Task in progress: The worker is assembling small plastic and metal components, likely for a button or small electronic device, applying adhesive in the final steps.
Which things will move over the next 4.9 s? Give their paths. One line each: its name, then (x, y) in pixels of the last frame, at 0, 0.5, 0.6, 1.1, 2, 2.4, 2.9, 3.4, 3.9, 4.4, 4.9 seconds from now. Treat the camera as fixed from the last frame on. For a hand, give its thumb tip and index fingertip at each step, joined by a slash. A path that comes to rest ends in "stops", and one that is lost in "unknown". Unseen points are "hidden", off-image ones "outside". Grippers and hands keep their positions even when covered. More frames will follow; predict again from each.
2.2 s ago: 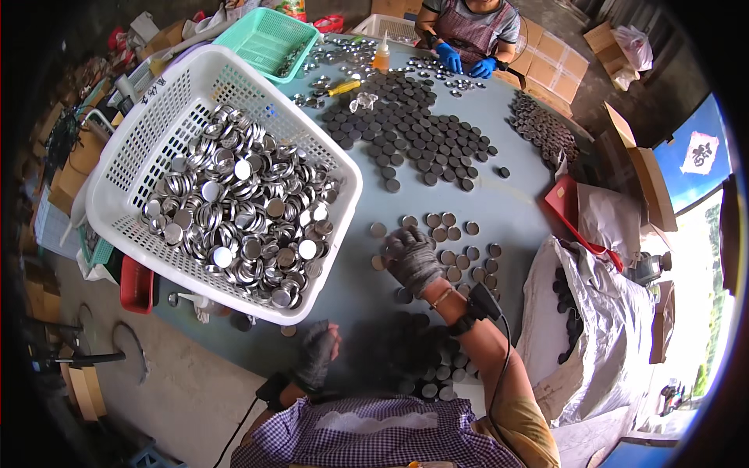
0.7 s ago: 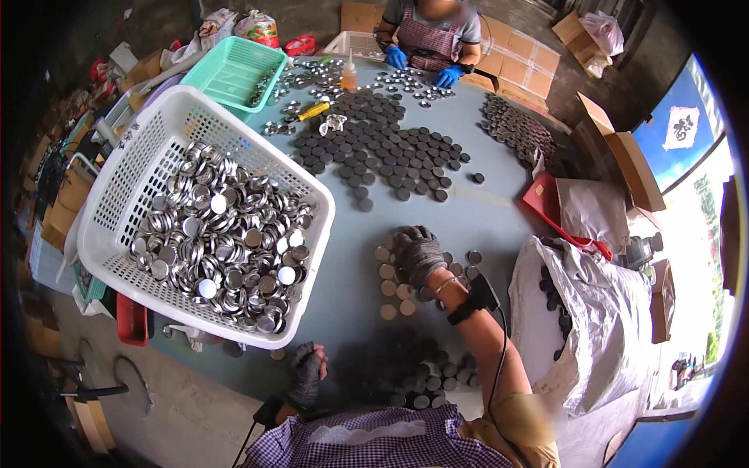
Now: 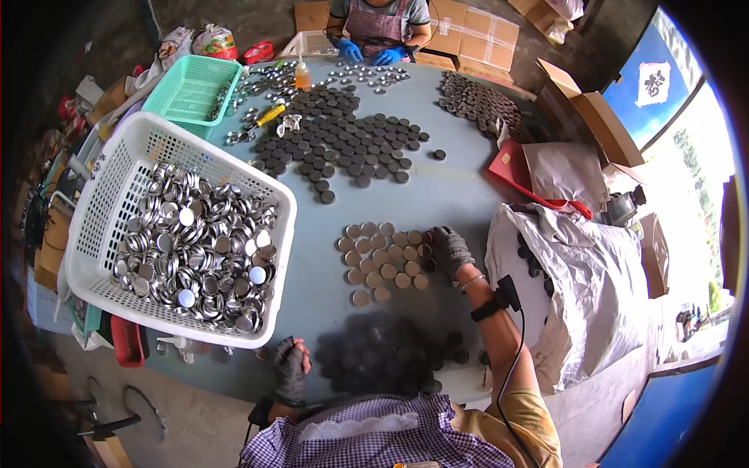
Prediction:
left hand: (299, 344)/(300, 341) (298, 342)/(299, 339) (300, 342)/(300, 338) (299, 342)/(300, 338) (307, 340)/(318, 337) (328, 347)/(332, 336) (311, 379)/(317, 367) (249, 352)/(246, 338) (186, 160)/(182, 150) (194, 140)/(190, 131) (207, 198)/(200, 184)
right hand: (433, 242)/(436, 231) (451, 269)/(450, 269) (445, 267)/(444, 268) (392, 305)/(388, 292) (364, 336)/(361, 325) (342, 364)/(330, 352) (337, 364)/(329, 356) (331, 378)/(325, 369) (358, 362)/(355, 355) (378, 352)/(375, 331) (370, 342)/(358, 317)

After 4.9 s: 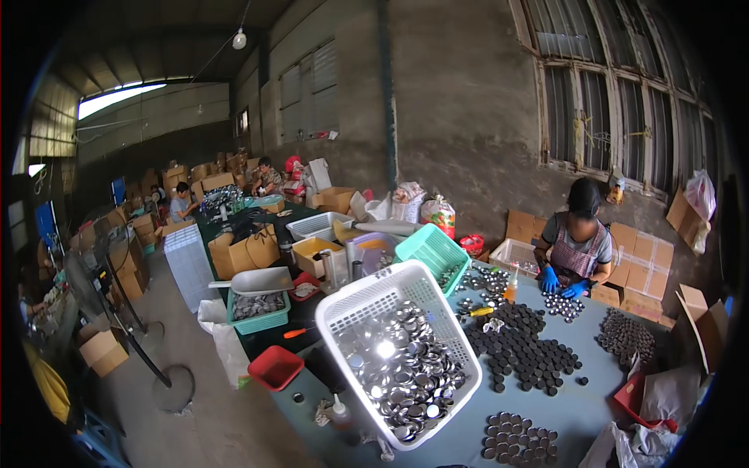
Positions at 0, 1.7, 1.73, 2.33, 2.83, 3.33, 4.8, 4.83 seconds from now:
glue squeeze bottle: (343, 418) (343, 418) (343, 418) (343, 418) (332, 410) (332, 412) (552, 467) (554, 467)
left hand: (444, 346)/(445, 335) (459, 390)/(463, 370) (463, 414)/(470, 397) outside (344, 419)/(320, 401) (344, 417)/(323, 405) outside/(502, 467) outside/(499, 466)
right hand: outside/(482, 463) outside outside outside outside outside outside/(554, 463) outside/(557, 460)

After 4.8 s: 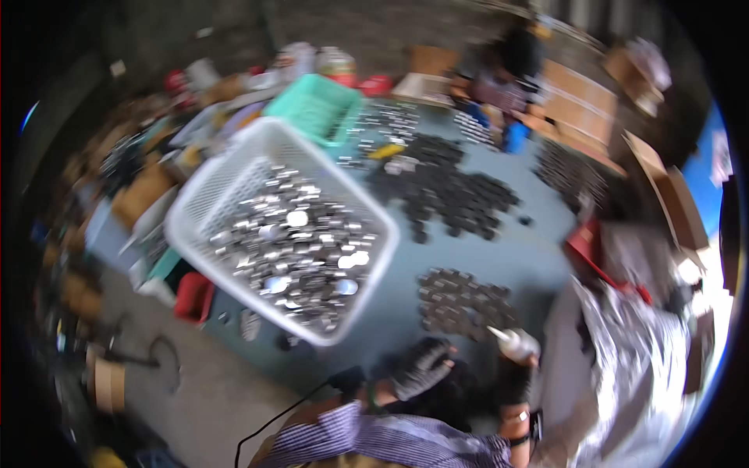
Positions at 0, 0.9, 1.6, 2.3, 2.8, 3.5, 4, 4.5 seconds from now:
glue squeeze bottle: (517, 345) hidden hidden (511, 338) (552, 310) (540, 304) stops
left hand: (450, 362)/(451, 347) (404, 389)/(399, 382) (417, 382)/(413, 376) (456, 360)/(455, 351) (443, 377)/(444, 367) stops
right hand: (535, 356)/(521, 331) (430, 331)/(415, 308) (469, 333)/(456, 311) (528, 348)/(519, 324) (550, 317)/(571, 302) (532, 313)/(560, 291) (530, 312)/(556, 289) (530, 311)/(554, 288)

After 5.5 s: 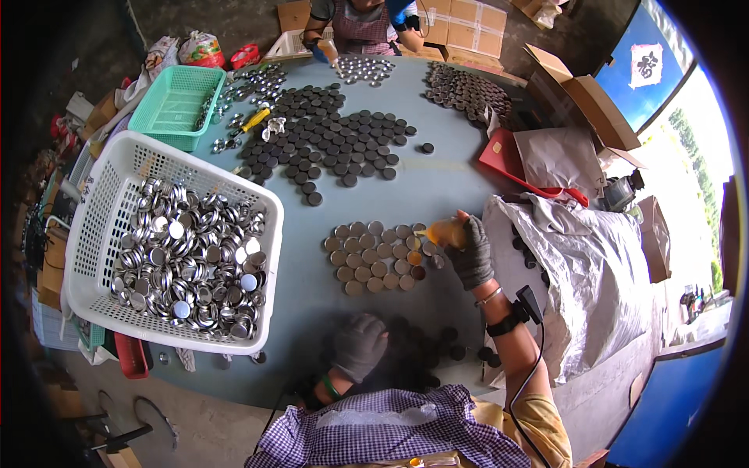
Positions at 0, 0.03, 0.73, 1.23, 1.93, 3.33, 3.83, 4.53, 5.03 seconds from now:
glue squeeze bottle: (446, 233) (446, 233) (451, 230) (447, 232) (453, 231) (447, 244) (446, 253) (445, 244) (444, 252)
right hand: (447, 243)/(458, 212) (446, 242)/(458, 211) (449, 238)/(463, 209) (446, 241)/(460, 212) (450, 239)/(466, 209) (446, 255)/(460, 223) (449, 263)/(459, 233) (447, 254)/(458, 222) (445, 263)/(459, 231)

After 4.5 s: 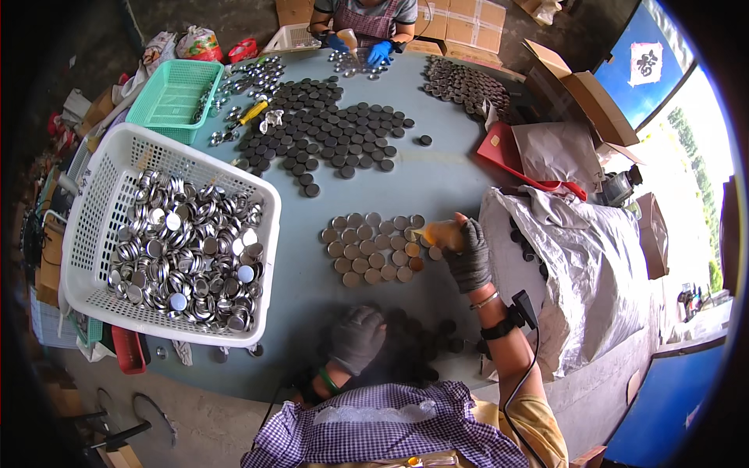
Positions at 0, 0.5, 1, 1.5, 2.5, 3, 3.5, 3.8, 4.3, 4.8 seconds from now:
glue squeeze bottle: (442, 235) (441, 243) (442, 238) (463, 245) (460, 254) (456, 245) (462, 253) (456, 251) (460, 248) (469, 263)
right hand: (445, 246)/(456, 214) (442, 255)/(457, 222) (441, 249)/(458, 216) (459, 256)/(480, 228) (457, 265)/(475, 236) (456, 255)/(471, 226) (460, 263)/(475, 236) (453, 261)/(470, 234) (459, 260)/(477, 231) (463, 274)/(486, 249)

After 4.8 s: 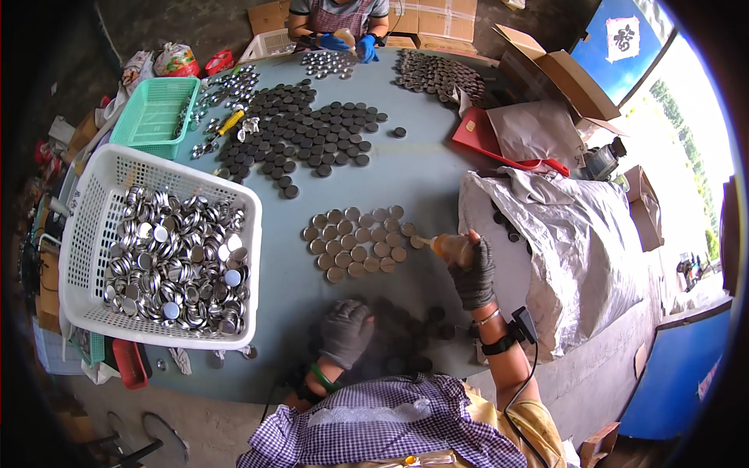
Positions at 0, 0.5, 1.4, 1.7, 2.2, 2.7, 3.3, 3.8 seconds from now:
glue squeeze bottle: (452, 248) (455, 250) (447, 250) (450, 245) (453, 253) (450, 247) (437, 259) (438, 261)
right hand: (448, 259)/(467, 232) (453, 260)/(470, 233) (445, 261)/(460, 234) (449, 257)/(463, 229) (452, 266)/(467, 235) (449, 259)/(465, 229) (436, 271)/(455, 241) (435, 273)/(454, 243)

